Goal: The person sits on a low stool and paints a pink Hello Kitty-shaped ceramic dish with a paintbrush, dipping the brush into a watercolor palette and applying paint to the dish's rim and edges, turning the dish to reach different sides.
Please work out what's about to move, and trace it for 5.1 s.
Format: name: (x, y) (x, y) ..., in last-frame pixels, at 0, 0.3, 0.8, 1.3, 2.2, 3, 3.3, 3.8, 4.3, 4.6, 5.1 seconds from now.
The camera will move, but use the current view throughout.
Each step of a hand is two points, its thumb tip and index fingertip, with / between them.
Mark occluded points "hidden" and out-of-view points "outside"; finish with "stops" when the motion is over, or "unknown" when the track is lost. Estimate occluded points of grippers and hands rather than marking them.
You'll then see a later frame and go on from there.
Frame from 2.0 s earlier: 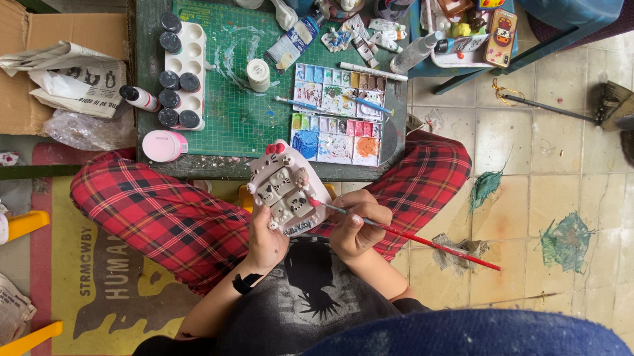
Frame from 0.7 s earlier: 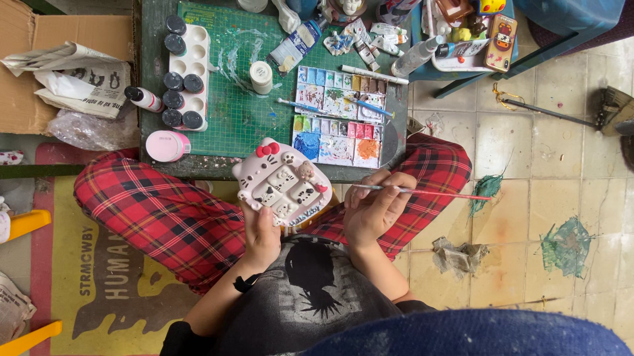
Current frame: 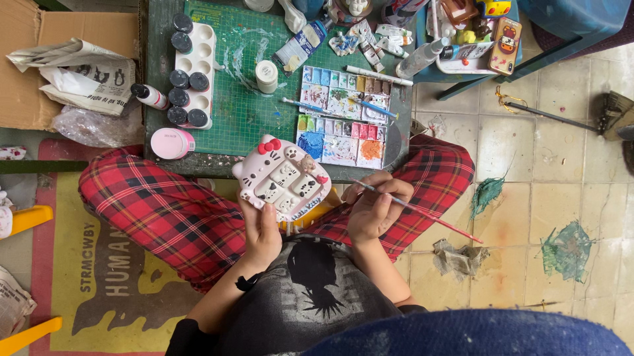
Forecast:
pink Hello Kitty ceramic dish: (282, 182) (277, 177) (275, 170) (264, 158) (259, 152) (261, 143) (263, 149) (266, 151) (260, 151) (256, 151) (257, 146)
red-handled paintbrush: (416, 210) (411, 202) (409, 190) (428, 163) (398, 156) (387, 156) (388, 155) (385, 159) (388, 156) (401, 139) (424, 14)
small white animal-face tile: (285, 174) (285, 172) (278, 161) (269, 150) (266, 145) (267, 138) (271, 143) (275, 147) (266, 146) (263, 147) (262, 142)
pair of white animal-face tiles: (276, 197) (275, 194) (269, 184) (256, 170) (248, 160) (250, 147) (255, 150) (257, 154) (251, 156) stops
small white panda-face tile: (304, 187) (302, 180) (297, 175) (282, 168) (273, 165) (271, 154) (273, 159) (275, 163) (271, 161) (268, 163) (269, 156)
left hand: (267, 205)/(250, 177) (271, 205)/(243, 181) (261, 195)/(247, 170) (253, 178)/(240, 150) (250, 169)/(236, 143) (253, 152)/(245, 134) (258, 154)/(250, 138) (260, 158)/(251, 139) (254, 161)/(244, 141) (251, 163)/(239, 142) (252, 160)/(238, 139)
right hand: (386, 195)/(385, 188) (382, 186)/(380, 180) (380, 174)/(379, 170) (404, 146)/(402, 140) (368, 144)/(369, 141) (370, 144)/(370, 143) (371, 145)/(370, 144) (366, 150)/(367, 146) (377, 148)/(371, 146) (387, 132)/(387, 131) (406, 4)/(411, 8)

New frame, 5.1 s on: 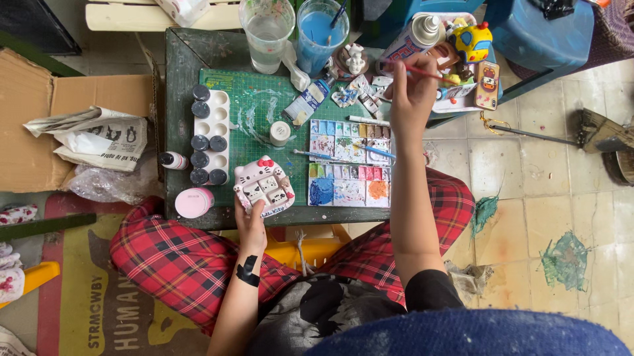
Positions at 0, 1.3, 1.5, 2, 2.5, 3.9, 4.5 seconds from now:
red-handled paintbrush: (416, 70) (343, 123) (302, 194) (281, 193) (286, 189) (330, 155) (245, 84)
small white animal-face tile: (268, 184) (276, 189) (279, 188) hidden hidden (305, 145) (284, 129)
left hand: (260, 202)/(246, 183) (268, 200)/(256, 188) (270, 198)/(259, 185) (264, 203)/(240, 187) (261, 207)/(253, 178) (264, 207)/(268, 191) (269, 199)/(271, 187)
right hand: (399, 63)/(404, 66) (347, 134)/(340, 134) (292, 199)/(297, 189) (277, 203)/(276, 187) (278, 193)/(281, 187) (307, 151)/(323, 150) (252, 99)/(240, 83)

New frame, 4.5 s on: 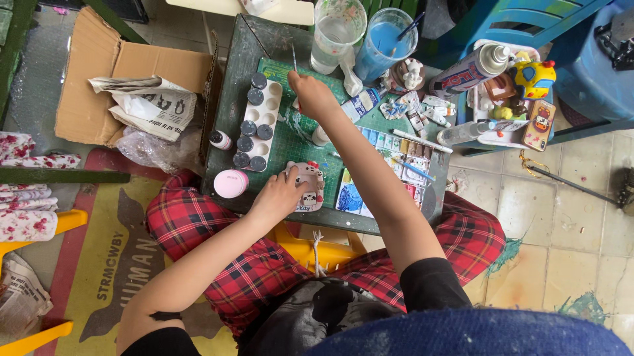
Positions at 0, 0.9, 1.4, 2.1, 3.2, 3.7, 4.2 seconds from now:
pink Hello Kitty ceramic dish: (304, 186) (304, 186) (304, 186) (304, 186) (301, 197) (320, 220) (316, 219)
red-handled paintbrush: (296, 79) (405, 214) (402, 211) (423, 216) (409, 206) (415, 211) (423, 237)
small white animal-face tile: (327, 130) (299, 99) stops
small white panda-face tile: (308, 199) (308, 199) (303, 195) (283, 144) stops
left hand: (294, 194)/(299, 183) (295, 163)/(298, 160) (301, 198)/(300, 181) (265, 163)/(260, 151) (286, 212)/(277, 189) (298, 236)/(287, 205) (294, 239)/(280, 209)
right hand: (299, 95)/(291, 78) (381, 212)/(397, 217) (380, 206)/(393, 210) (426, 215)/(414, 203) (406, 203)/(402, 200) (406, 211)/(397, 208) (401, 228)/(397, 223)

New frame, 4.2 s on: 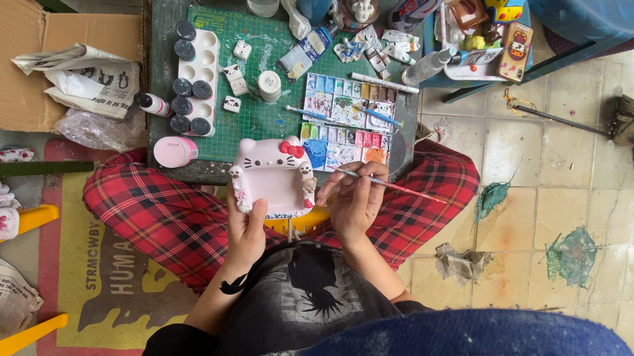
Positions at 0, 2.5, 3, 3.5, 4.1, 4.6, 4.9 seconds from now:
pink Hello Kitty ceramic dish: (272, 178) (224, 147) (226, 145) (235, 144) (242, 146) stops
red-handled paintbrush: (389, 185) hidden hidden (436, 24) (386, 170) (365, 181) (365, 182)
left hand: (261, 205)/(243, 175) (218, 167)/(206, 149) (219, 164)/(207, 147) (227, 160)/(216, 144) (233, 160)/(224, 147) stops

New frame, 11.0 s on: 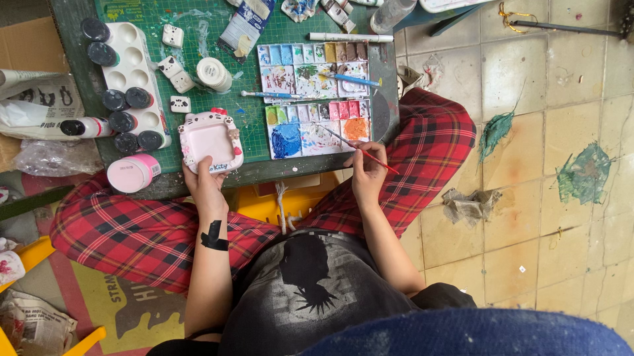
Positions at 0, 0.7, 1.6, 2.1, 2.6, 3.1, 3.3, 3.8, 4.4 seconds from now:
red-handled paintbrush: (362, 151) (371, 136) (371, 130) (369, 134) (364, 138) (359, 149) (351, 153) (353, 153) (360, 146)
right hand: (356, 150)/(361, 148) (369, 134)/(372, 134) (374, 129)/(374, 129) (366, 129)/(367, 131) (366, 137)/(368, 137) (351, 147)/(356, 145) (346, 150)/(351, 148) (348, 150)/(352, 149) (356, 144)/(360, 145)

